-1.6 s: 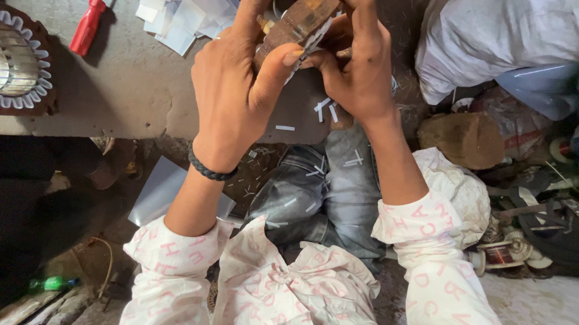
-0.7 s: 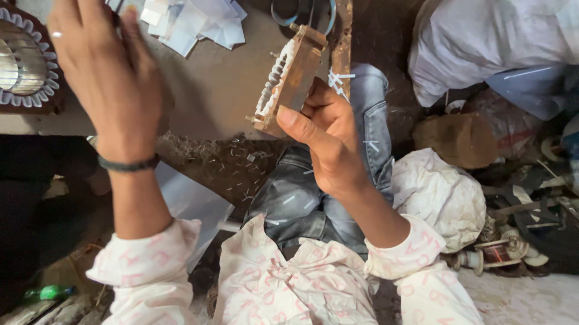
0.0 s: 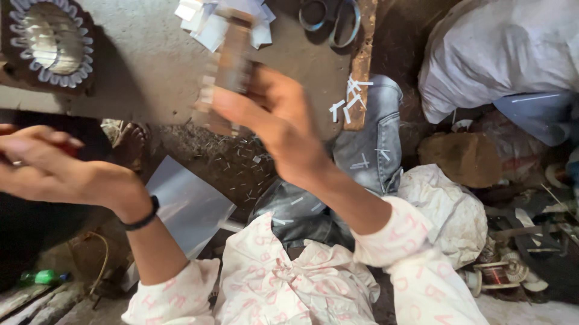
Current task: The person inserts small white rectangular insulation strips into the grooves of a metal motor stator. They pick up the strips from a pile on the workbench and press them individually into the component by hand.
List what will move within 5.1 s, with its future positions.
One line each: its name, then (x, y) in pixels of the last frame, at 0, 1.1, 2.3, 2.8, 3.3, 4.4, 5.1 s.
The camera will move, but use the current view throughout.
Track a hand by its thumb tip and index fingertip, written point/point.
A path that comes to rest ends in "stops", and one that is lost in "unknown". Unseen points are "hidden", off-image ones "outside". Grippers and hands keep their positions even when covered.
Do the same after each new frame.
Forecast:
metal stator with white slot liners: (228, 72) (10, 50) hidden hidden hidden hidden hidden
left hand: (25, 150)/(38, 137) outside/(10, 43) unknown
right hand: (227, 106)/(216, 87) (4, 66)/(22, 54) (272, 84)/(275, 74) (287, 80)/(291, 73) (291, 75)/(294, 74) (289, 69)/(297, 60) (283, 65)/(285, 38)

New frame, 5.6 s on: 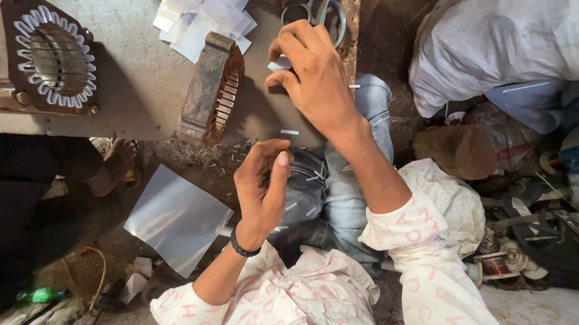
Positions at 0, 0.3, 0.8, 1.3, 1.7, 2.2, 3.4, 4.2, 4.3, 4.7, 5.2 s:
rusty slotted stator core: (212, 90) (212, 90) (212, 90) (212, 90) (212, 90) (243, 86) (235, 77) (240, 79) (246, 89) (253, 96) (248, 90)
white insulation strip: (280, 63) (289, 73) (311, 147) (314, 170) (304, 159) (314, 142) (282, 111) (280, 114) (278, 116) (269, 117) (263, 109)
left hand: (285, 154)/(286, 147) (282, 151)/(284, 143) (310, 157)/(305, 150) (300, 171)/(304, 168) (252, 167)/(248, 153) (165, 74)/(214, 73) (154, 76)/(206, 78) (168, 77)/(221, 86) (187, 89)/(229, 92) (198, 107)/(243, 103) (192, 104)/(240, 98)
right hand: (255, 75)/(266, 45) (265, 84)/(273, 59) (314, 142)/(323, 127) (324, 160)/(318, 156) (314, 155)/(313, 148) (322, 146)/(325, 137) (290, 115)/(293, 110) (287, 117)/(291, 114) (286, 117)/(292, 113) (277, 118)/(279, 111) (270, 112)/(273, 103)

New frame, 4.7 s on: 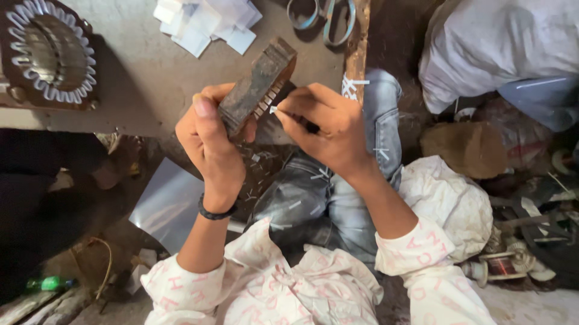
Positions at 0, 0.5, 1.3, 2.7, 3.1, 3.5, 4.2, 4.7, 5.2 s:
white insulation strip: (273, 109) (267, 101) (275, 105) (267, 103) (267, 103) (271, 100) stops
white insulation strip: hidden hidden hidden hidden hidden hidden (188, 16) (215, 126) (315, 157)
left hand: (200, 98)/(246, 94) (194, 95)/(243, 89) (207, 101)/(248, 82) (204, 108)/(228, 65) (177, 101)/(212, 63) (201, 19)/outside (207, 10)/(193, 4) (200, 123)/(193, 114) (311, 166)/(308, 156)
right hand: (281, 111)/(284, 103) (274, 104)/(277, 95) (279, 108)/(290, 94) (268, 104)/(296, 82) (274, 102)/(293, 83) (280, 91)/(293, 77) (282, 84)/(296, 75) (304, 89)/(308, 75) (320, 154)/(326, 145)

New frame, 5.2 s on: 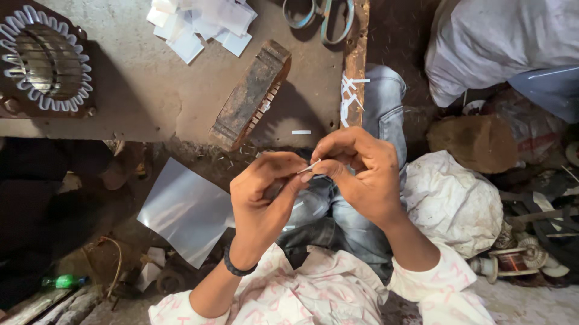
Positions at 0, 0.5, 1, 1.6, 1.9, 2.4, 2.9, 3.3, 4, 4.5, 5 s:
rusty slotted stator core: (251, 96) (251, 96) (251, 96) (251, 96) (251, 96) (265, 66) (263, 61) (257, 63) (250, 101) (257, 104) (254, 103)
white insulation strip: (264, 107) (264, 107) (264, 107) (264, 107) (264, 107) (268, 94) (271, 85) (264, 88) (251, 94) (243, 97) (240, 96)
white insulation strip: (309, 166) (301, 175) (287, 170) (290, 179) (292, 122) (271, 101) (274, 92) (274, 95) (272, 1) hidden hidden
left hand: (306, 174)/(302, 164) (293, 180)/(297, 181) (279, 170)/(282, 163) (284, 179)/(286, 180) (226, 151)/(232, 135) (243, 119)/(243, 88) (244, 112)/(242, 82) (234, 113)/(239, 84) (216, 160)/(234, 109) (224, 160)/(242, 113) (222, 159)/(240, 110)
right hand: (314, 163)/(320, 153) (311, 175)/(304, 167) (302, 165)/(284, 155) (309, 177)/(290, 167) (303, 121)/(300, 110) (284, 102)/(285, 91) (280, 97)/(283, 86) (282, 99)/(287, 90) (287, 3)/(289, 2) (237, 23)/outside (231, 24)/(232, 3)

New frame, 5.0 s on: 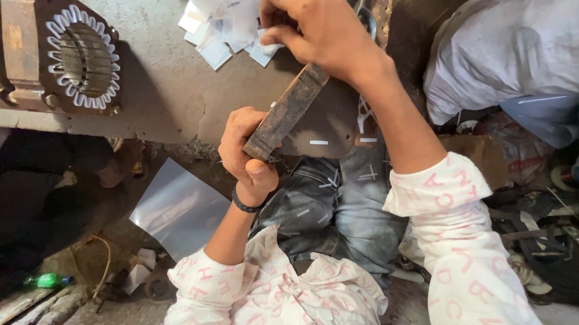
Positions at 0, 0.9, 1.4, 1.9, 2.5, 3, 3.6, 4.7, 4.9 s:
rusty slotted stator core: (286, 113) (300, 128) (296, 124) (286, 107) (286, 105) (286, 105) (286, 105) (269, 110) (266, 108)
white insulation strip: (273, 105) (287, 114) (281, 112) (286, 114) (292, 116) (292, 116) (292, 116) (280, 116) (276, 114)
white insulation strip: (262, 53) (248, 73) (265, 50) stops
white insulation strip: hidden hidden (247, 33) (298, 4) (345, 184) (329, 184) (321, 158) (283, 117) (290, 123)
left hand: (257, 163)/(269, 117) (272, 177)/(279, 136) (265, 168)/(271, 130) (249, 154)/(267, 116) (332, 188)/(334, 178) (316, 189)/(323, 185) (234, 167)/(236, 160) (235, 143)/(253, 126) (229, 140)/(250, 123)
right hand: (267, 36)/(270, 17) (286, 57)/(240, 67) (255, 40)/(240, 15) outside (352, 179)/(360, 170) (340, 181)/(334, 173) (328, 158)/(333, 151) (291, 120)/(295, 111) (282, 130)/(293, 112)

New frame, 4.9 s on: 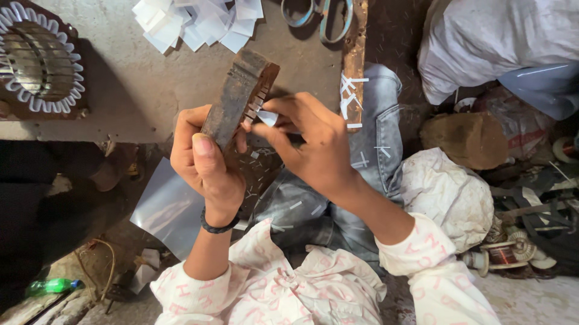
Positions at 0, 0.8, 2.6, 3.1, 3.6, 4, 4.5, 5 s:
brown slotted stator core: hidden hidden hidden hidden outside (223, 92) (229, 83) (229, 83)
white insulation strip: hidden hidden (251, 5) (251, 5) (251, 5) (253, 11) (273, 40) (302, 147)
left hand: (200, 140)/(226, 120) (207, 139)/(232, 120) (97, 153)/(77, 153) unknown
right hand: (260, 125)/(270, 105) (258, 113)/(288, 88) (266, 101)/(284, 102) (277, 101)/(293, 100) (279, 92)/(289, 94) (268, 28)/(265, 11) (282, 61)/(285, 51) (309, 156)/(318, 150)

